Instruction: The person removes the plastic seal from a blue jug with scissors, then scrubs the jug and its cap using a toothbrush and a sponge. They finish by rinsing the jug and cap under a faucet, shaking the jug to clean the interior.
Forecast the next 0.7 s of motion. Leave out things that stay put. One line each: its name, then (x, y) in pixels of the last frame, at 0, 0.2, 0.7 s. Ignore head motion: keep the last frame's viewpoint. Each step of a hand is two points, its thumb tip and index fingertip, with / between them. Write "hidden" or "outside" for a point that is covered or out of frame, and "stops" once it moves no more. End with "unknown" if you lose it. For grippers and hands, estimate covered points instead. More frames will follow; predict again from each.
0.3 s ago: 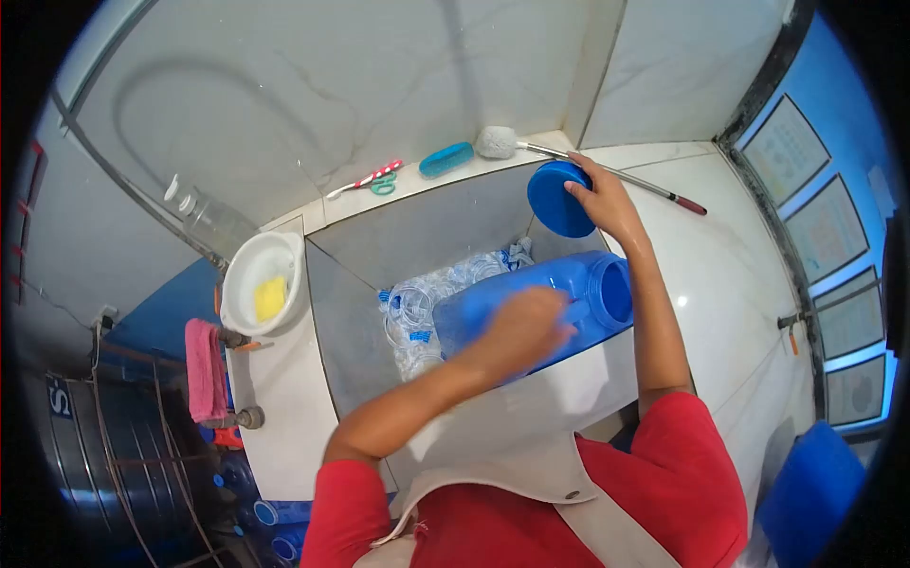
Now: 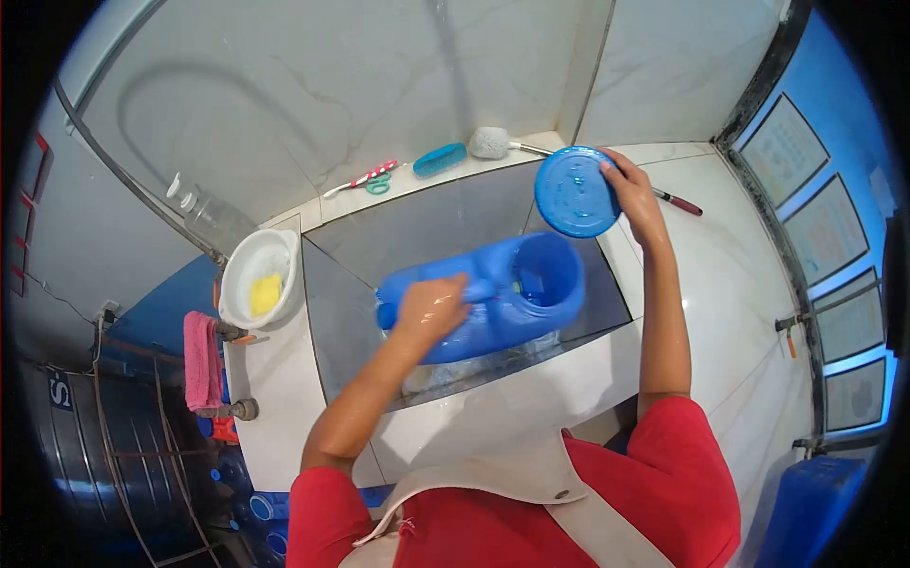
blue plastic jug: (483, 300) (445, 318) (447, 306)
round blue jug cap: (577, 192) (575, 211) (489, 260)
left hand: (471, 306)/(465, 294) (421, 332)/(410, 323) (434, 305)/(420, 298)
right hand: (601, 167)/(595, 155) (601, 178)/(586, 172) (485, 232)/(481, 209)

